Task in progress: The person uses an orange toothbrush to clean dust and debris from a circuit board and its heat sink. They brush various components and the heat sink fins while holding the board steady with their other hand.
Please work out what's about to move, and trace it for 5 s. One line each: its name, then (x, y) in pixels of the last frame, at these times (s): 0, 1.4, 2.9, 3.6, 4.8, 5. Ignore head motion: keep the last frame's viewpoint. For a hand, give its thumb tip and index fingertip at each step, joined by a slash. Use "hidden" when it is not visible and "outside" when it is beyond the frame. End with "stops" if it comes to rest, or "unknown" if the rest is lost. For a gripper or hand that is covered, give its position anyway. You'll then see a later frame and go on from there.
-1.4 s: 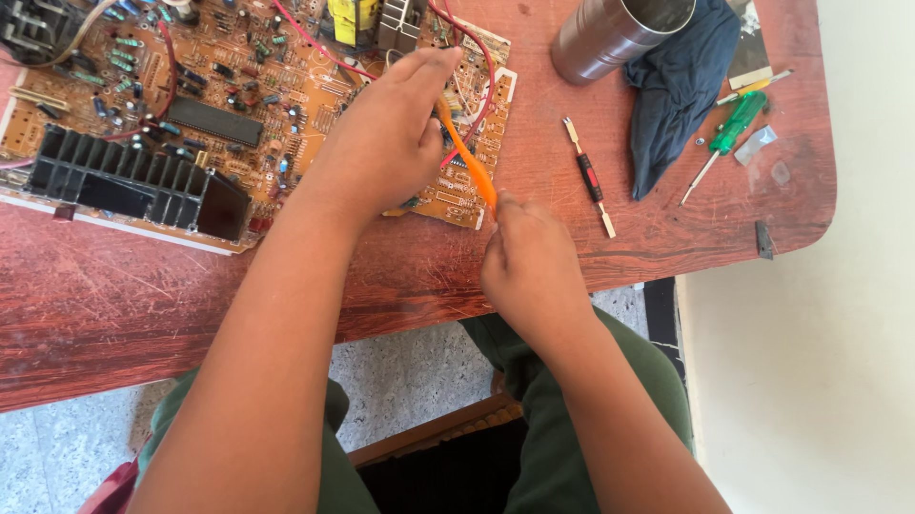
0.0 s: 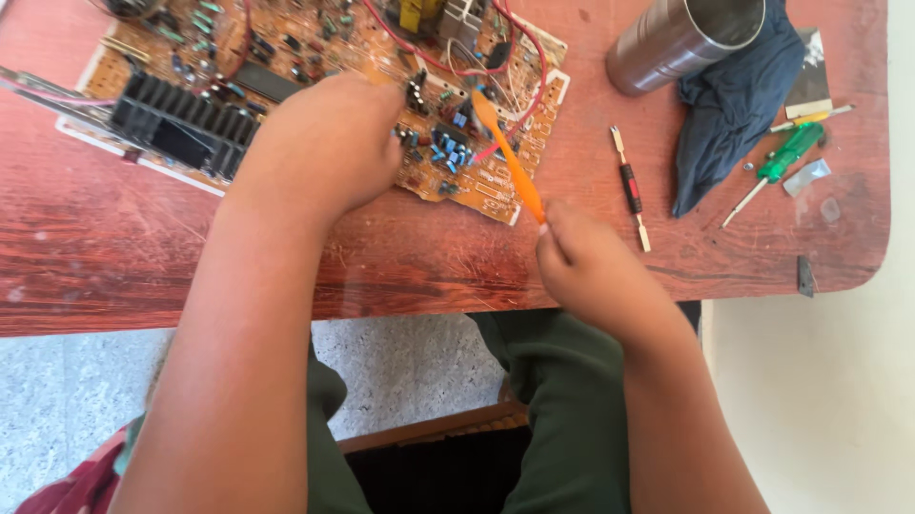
orange toothbrush: (520, 177) (437, 214) (343, 297) (322, 276) (362, 243) (312, 158)
brown circuit board with black heat sink: (315, 60) (294, 66) (293, 83) (302, 82) (273, 54) (252, 60)
left hand: (391, 120)/(385, 113) (303, 162)/(225, 118) (296, 148)/(228, 74) (216, 69)/(222, 50) (124, 72)/(179, 67) (92, 59)/(183, 80)
right hand: (545, 232)/(544, 228) (450, 245)/(463, 260) (342, 324)/(358, 350) (316, 304)/(317, 339) (373, 300)/(396, 317) (335, 197)/(379, 213)

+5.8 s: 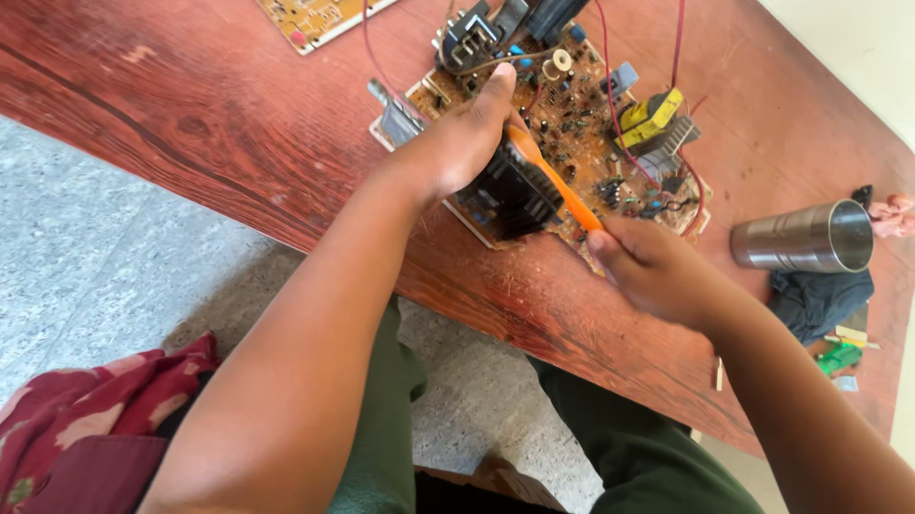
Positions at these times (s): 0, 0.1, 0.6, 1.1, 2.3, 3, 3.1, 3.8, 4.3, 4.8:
orange toothbrush: (573, 201) (586, 219) (591, 224) (626, 251) (624, 262) (621, 275) (594, 293) (581, 263) (643, 236) (618, 255)
brown circuit board with black heat sink: (550, 121) (560, 121) (561, 128) (563, 134) (552, 134) (563, 133) (562, 133) (588, 132) (609, 147) (595, 153)
left hand: (514, 68)/(532, 138) (519, 79)/(532, 146) (548, 128)/(537, 156) (547, 103)/(538, 157) (532, 113)/(557, 152) (520, 110)/(531, 155) (520, 104)/(525, 146) (529, 103)/(535, 150) (536, 111)/(540, 155) (540, 104)/(540, 149)
right hand: (598, 245)/(615, 269) (601, 253)/(620, 272) (603, 257)/(626, 275) (637, 287)/(648, 295) (627, 296)/(643, 304) (634, 315)/(667, 330) (600, 340)/(618, 344) (622, 305)/(619, 273) (670, 283)/(668, 266) (650, 292)/(645, 275)

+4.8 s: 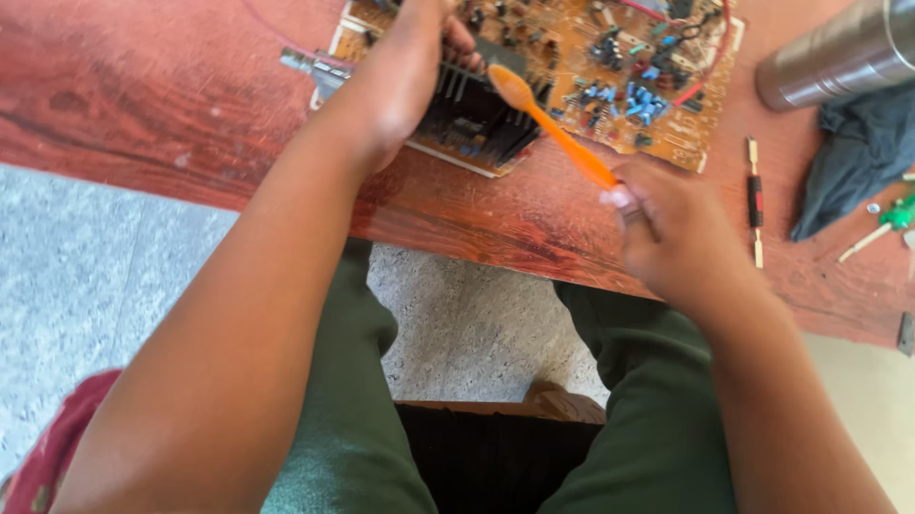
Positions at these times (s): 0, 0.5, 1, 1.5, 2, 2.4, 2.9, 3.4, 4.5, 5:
orange toothbrush: (583, 157) (594, 167) (611, 158) (581, 170) (527, 189) (515, 206) (543, 187) (575, 197) (603, 164) (583, 171)
brown circuit board with black heat sink: (532, 34) (522, 49) (544, 58) (540, 53) (521, 27) outside (531, 2) (523, 15) (529, 39) (534, 43)
left hand: outside/(467, 47) (491, 130)/(493, 46) (496, 158)/(499, 61) (509, 106)/(495, 56) (486, 95)/(477, 34) (480, 103)/(487, 27) (467, 59)/(498, 14) (464, 54)/(494, 14) (462, 49)/(488, 47) (466, 47)/(469, 64)
right hand: (628, 193)/(618, 174) (635, 187)/(635, 172) (662, 174)/(664, 161) (610, 212)/(616, 204) (535, 232)/(511, 241) (524, 250)/(518, 253) (582, 240)/(576, 210) (605, 230)/(611, 219) (634, 199)/(631, 180) (629, 200)/(619, 183)

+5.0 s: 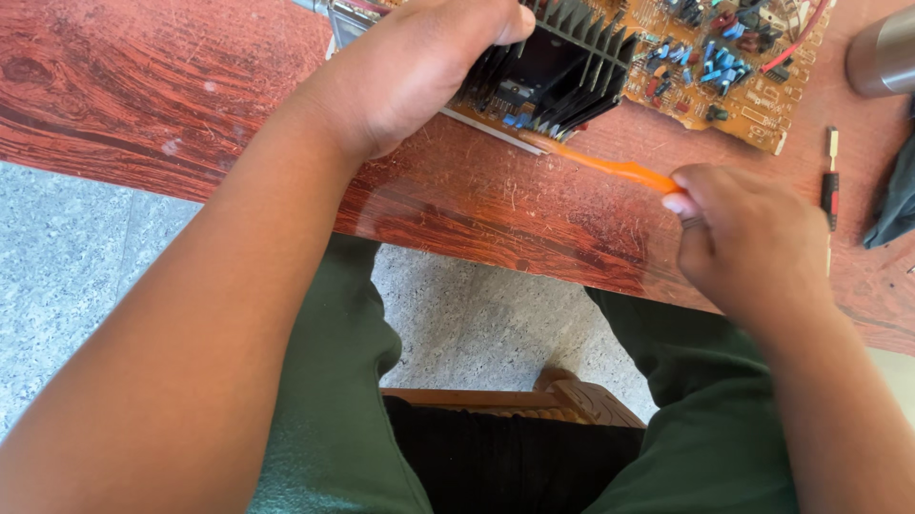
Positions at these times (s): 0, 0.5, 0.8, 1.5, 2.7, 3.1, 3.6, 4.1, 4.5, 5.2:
orange toothbrush: (635, 173) (702, 160) (746, 162) (638, 179) (605, 178) (652, 185) (649, 178) (613, 183) (610, 179) (739, 119)
brown circuit board with black heat sink: (600, 17) (591, 3) outside outside outside outside outside outside outside outside
left hand: (514, 21)/(512, 41) (528, 78)/(548, 7) (545, 157)/outside (566, 122)/outside (495, 99)/outside (507, 97)/outside (502, 86)/outside (500, 95)/outside (499, 94)/outside (506, 84)/outside
right hand: (687, 211)/(678, 191) (756, 187)/(757, 185) (782, 194)/(776, 200) (691, 214)/(686, 190) (665, 218)/(646, 190) (700, 212)/(698, 198) (698, 209)/(692, 193) (660, 213)/(652, 194) (658, 210)/(649, 190) (775, 156)/(760, 161)

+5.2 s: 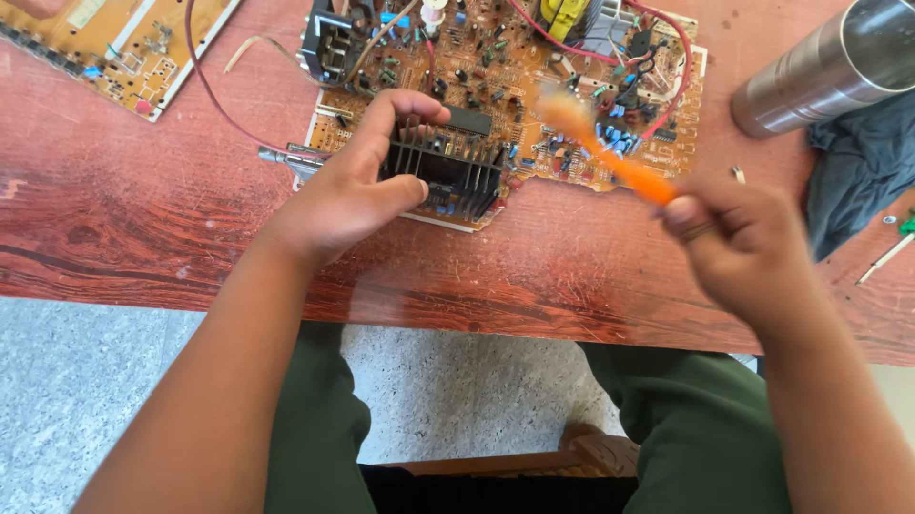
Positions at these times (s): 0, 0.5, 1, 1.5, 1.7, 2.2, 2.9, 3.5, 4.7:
orange toothbrush: (638, 176) (564, 217) (578, 221) (547, 230) (552, 232) (552, 230) (548, 240) (672, 145) (530, 243)
brown circuit board with black heat sink: (500, 83) (503, 81) (494, 98) (483, 103) (483, 115) (482, 122) (488, 126) (488, 131) (471, 117)
left hand: (421, 190)/(443, 109) (425, 180)/(446, 120) (420, 184)/(444, 123) (415, 182)/(436, 120) (420, 181)/(438, 118) (416, 178)/(438, 122) (420, 179)/(444, 123) (428, 176)/(448, 146) (416, 181)/(435, 128)
right hand: (674, 202)/(667, 207) (623, 247)/(612, 231) (638, 241)/(628, 225) (603, 266)/(588, 234) (605, 271)/(596, 244) (605, 263)/(597, 241) (600, 264)/(596, 253) (690, 204)/(684, 211) (560, 267)/(573, 261)

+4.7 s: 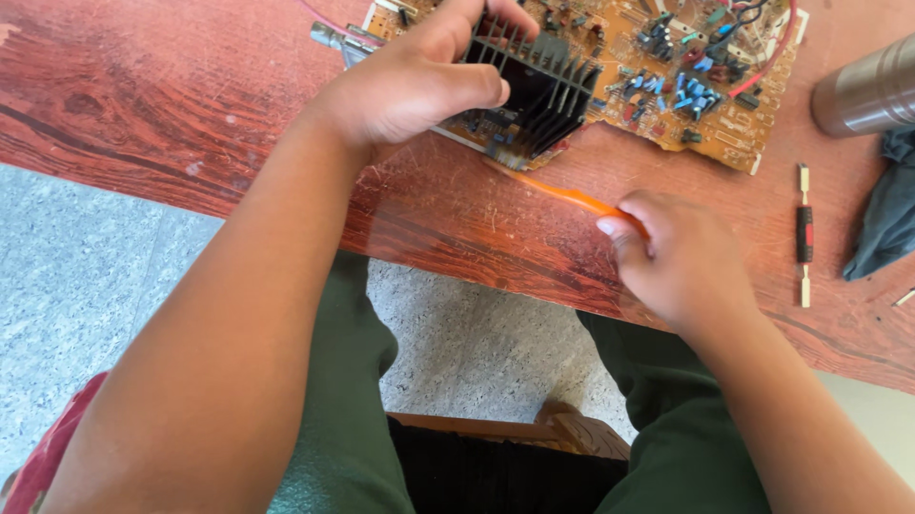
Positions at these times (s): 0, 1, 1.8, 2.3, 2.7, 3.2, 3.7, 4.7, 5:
orange toothbrush: (583, 200) (567, 210) (600, 210) (679, 173) (641, 200) (654, 170) (625, 132) (645, 150) (630, 151)
brown circuit board with black heat sink: (579, 29) (583, 27) (597, 39) (591, 25) outside outside outside outside outside
left hand: (498, 94)/(530, 38) (504, 89)/(538, 36) (507, 69)/(530, 41) (510, 82)/outside (507, 69)/outside outside (486, 3)/outside outside (453, 7)/outside
right hand: (612, 230)/(626, 226) (579, 256)/(587, 262) (632, 244)/(625, 256) (747, 213)/(713, 246) (696, 238)/(692, 245) (701, 192)/(676, 223) (684, 158)/(676, 198) (688, 168)/(706, 212) (668, 172)/(669, 216)

